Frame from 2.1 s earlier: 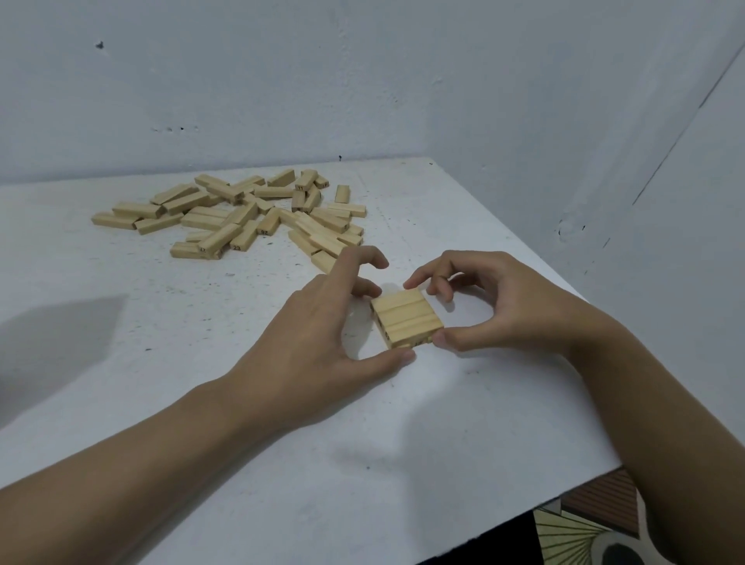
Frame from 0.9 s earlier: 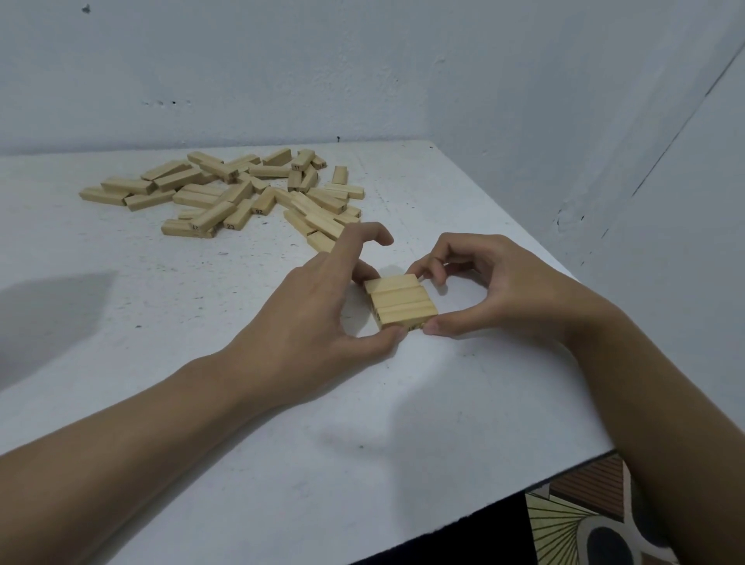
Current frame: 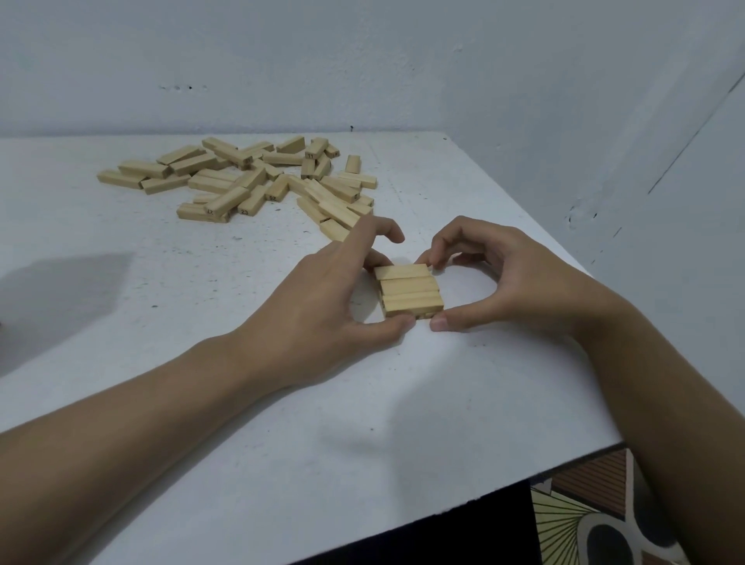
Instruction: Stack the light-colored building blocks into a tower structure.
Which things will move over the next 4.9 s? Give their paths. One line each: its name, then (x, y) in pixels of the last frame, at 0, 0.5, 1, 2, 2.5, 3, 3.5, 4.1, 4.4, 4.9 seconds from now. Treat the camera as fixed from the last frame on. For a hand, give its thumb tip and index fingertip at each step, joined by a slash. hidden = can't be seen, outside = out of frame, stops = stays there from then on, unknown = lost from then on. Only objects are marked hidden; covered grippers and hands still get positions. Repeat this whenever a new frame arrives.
light wooden block: (312, 210) (312, 210) (312, 210) (312, 210) (312, 210) (312, 210) (316, 217) (277, 280) (242, 301) (232, 282)
light wooden block: (334, 231) (334, 231) (334, 231) (334, 231) (334, 231) (334, 231) (345, 234) (297, 257) (254, 274) (246, 269)
light wooden block: (339, 213) (339, 213) (339, 213) (339, 213) (339, 213) (339, 213) (339, 213) (344, 217) (347, 219) (351, 221)
left hand: (415, 320)/(406, 243) (408, 334)/(362, 246) (396, 317)/(371, 259) (387, 320)/(366, 274) (373, 320)/(370, 276) (283, 236)/(306, 199) (280, 226)/(310, 219) (250, 263)/(289, 284) (212, 301)/(268, 277) (187, 321)/(269, 280)
right hand: (435, 324)/(438, 268) (437, 317)/(424, 252) (435, 314)/(414, 256) (437, 308)/(416, 256) (455, 281)/(433, 249) (362, 217)/(344, 229) (372, 213)/(339, 234) (337, 243)/(294, 253) (347, 225)/(290, 231) (384, 222)/(348, 222)

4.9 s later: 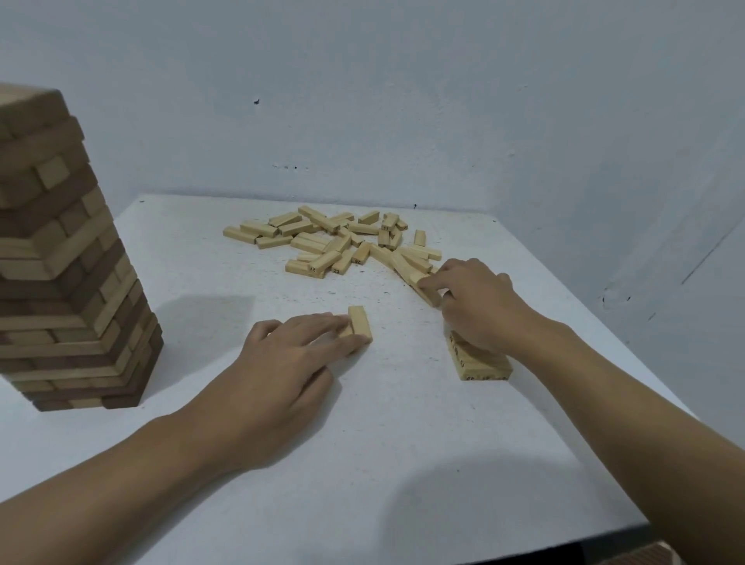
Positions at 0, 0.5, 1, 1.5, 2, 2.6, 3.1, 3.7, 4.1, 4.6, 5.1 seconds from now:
light wooden block: (346, 331) (344, 344) (338, 338) (341, 348) (340, 349) (454, 330) (469, 340) (469, 343) (467, 346) stops
light wooden block: (360, 323) (355, 325) (354, 334) (357, 345) (358, 346) (471, 329) (486, 341) (487, 344) stops
light wooden block: (424, 288) (371, 326) (370, 331) (374, 342) (375, 341) (488, 328) (502, 341) (504, 344) stops
left hand: (320, 360)/(369, 333) (342, 361)/(367, 333) (345, 356)/(343, 300) (349, 371)/(345, 304) (359, 374)/(353, 294) (468, 358)/(464, 289) (483, 361)/(478, 300) (487, 381)/(479, 301) (486, 376)/(477, 302) (490, 377)/(480, 301) (489, 371)/(475, 298)
right hand: (457, 293)/(421, 288) (406, 321)/(361, 320) (361, 350)/(343, 306) (368, 363)/(349, 307) (370, 363)/(351, 306) (484, 355)/(469, 293) (498, 363)/(490, 302) (501, 377)/(492, 309) (499, 376)/(493, 311) (496, 376)/(491, 315) (497, 338)/(488, 314)

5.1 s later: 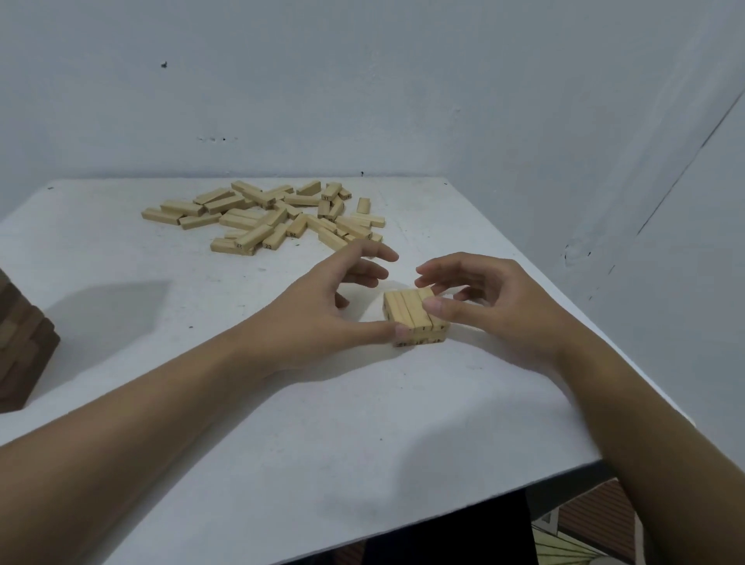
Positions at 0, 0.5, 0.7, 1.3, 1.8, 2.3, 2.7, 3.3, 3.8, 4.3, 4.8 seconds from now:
light wooden block: (332, 240) (339, 246) (336, 251) (309, 271) (302, 271) (275, 310) (232, 347) (226, 342) (245, 328) (256, 327) (256, 327)
light wooden block: (358, 244) (359, 246) (357, 245) (318, 267) (311, 269) (282, 307) (241, 350) (229, 346) (238, 342) (248, 342) (250, 343)
light wooden block: hidden hidden hidden hidden (347, 252) (298, 309) (261, 353) (254, 351) (244, 359) (248, 359) (250, 360)
left hand: (412, 334)/(400, 260) (311, 258)/(346, 228) (307, 254)/(337, 249) (270, 270)/(306, 272) (286, 272)/(328, 267) (235, 312)/(291, 318) (207, 369)/(253, 350) (249, 390)/(245, 353) (226, 379)/(252, 340) (236, 380)/(257, 339) (234, 376)/(255, 335)
right hand: (421, 300)/(418, 276) (373, 240)/(358, 241) (378, 242)/(364, 251) (363, 257)/(322, 275) (375, 246)/(350, 262) (357, 283)/(299, 300) (315, 334)/(266, 341) (274, 357)/(278, 286) (255, 360)/(260, 308) (271, 360)/(261, 307) (259, 356)/(260, 299)

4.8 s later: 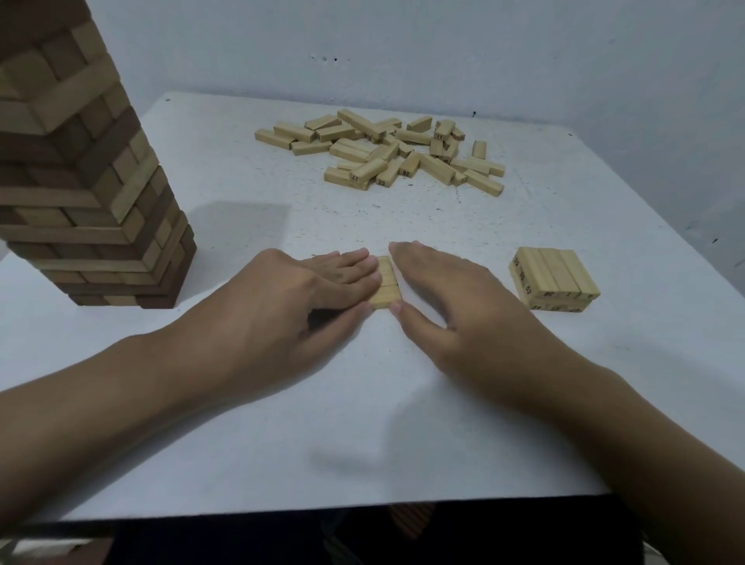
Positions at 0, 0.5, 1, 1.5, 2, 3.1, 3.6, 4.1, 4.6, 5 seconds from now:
light wooden block: (381, 264) (364, 264) (382, 233) (541, 221) (557, 245) (553, 249) (550, 249) (557, 249) stops
light wooden block: (385, 280) (367, 280) (388, 249) (554, 237) (568, 259) (562, 265) stops
light wooden block: (384, 297) (370, 297) (394, 267) (572, 253) (582, 274) (571, 282) stops
left hand: (367, 311)/(384, 272) (372, 304)/(371, 247) (387, 288)/(382, 228) (555, 268)/(558, 196) (563, 283)/(566, 211) (566, 304)/(557, 216) (554, 299)/(551, 221) (558, 299)/(552, 220) (567, 297)/(557, 224) (565, 296)/(557, 222)
right hand: (388, 294)/(385, 235) (389, 299)/(378, 243) (421, 272)/(406, 248) (580, 268)/(572, 243) (600, 286)/(585, 258) (604, 305)/(601, 240) (590, 300)/(605, 235) (607, 297)/(616, 226) (595, 292)/(618, 228) (591, 299)/(613, 234)

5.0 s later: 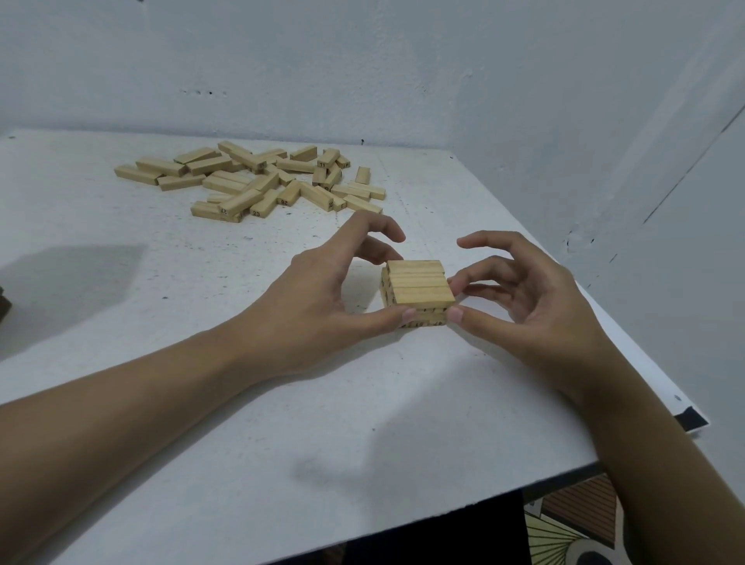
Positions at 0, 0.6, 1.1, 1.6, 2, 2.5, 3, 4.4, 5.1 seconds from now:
light wooden block: hidden hidden hidden hidden hidden hidden hidden (231, 269) (203, 271)
light wooden block: hidden hidden hidden hidden hidden hidden hidden (271, 251) (223, 267)
left hand: (415, 313)/(402, 242) (419, 312)/(378, 257) (396, 317)/(387, 256) (396, 321)/(386, 259) (391, 321)/(386, 258) (360, 301)/(373, 235) (251, 226)/(265, 201) (194, 258)/(231, 268) (152, 323)/(229, 259)
right hand: (450, 311)/(459, 248) (425, 324)/(420, 258) (436, 318)/(418, 262) (438, 309)/(410, 268) (436, 306)/(415, 265) (454, 302)/(438, 251) (387, 197)/(372, 214) (306, 250)/(285, 258) (296, 213)/(268, 209)

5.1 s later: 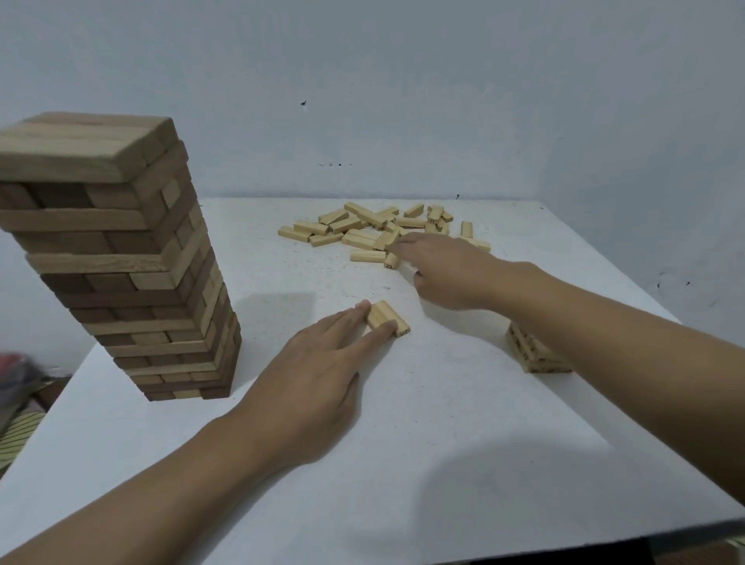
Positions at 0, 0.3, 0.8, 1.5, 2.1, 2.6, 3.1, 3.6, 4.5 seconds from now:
light wooden block: (378, 319) (379, 316) (372, 329) (369, 336) (374, 352) (469, 340) (547, 327) (545, 327) (539, 327)
light wooden block: (393, 317) (393, 317) (386, 327) (384, 335) (390, 350) (488, 340) (566, 327) (563, 326) (558, 328)
light wooden block: (393, 259) (399, 274) (402, 327) (401, 337) (408, 349) (514, 338) (595, 324) (588, 324) (584, 327)
left hand: (347, 360)/(393, 310) (349, 360)/(393, 316) (350, 355)/(387, 328) (382, 351)/(382, 300) (398, 378)/(392, 316) (500, 375)/(483, 287) (575, 357)/(553, 276) (575, 356)/(548, 280) (565, 355)/(541, 282)
right hand: (429, 269)/(400, 263) (421, 275)/(411, 279) (434, 339)/(398, 340) (394, 358)/(393, 310) (397, 368)/(386, 313) (502, 368)/(480, 315) (584, 350)/(564, 302) (583, 347)/(562, 297) (580, 352)/(571, 300)

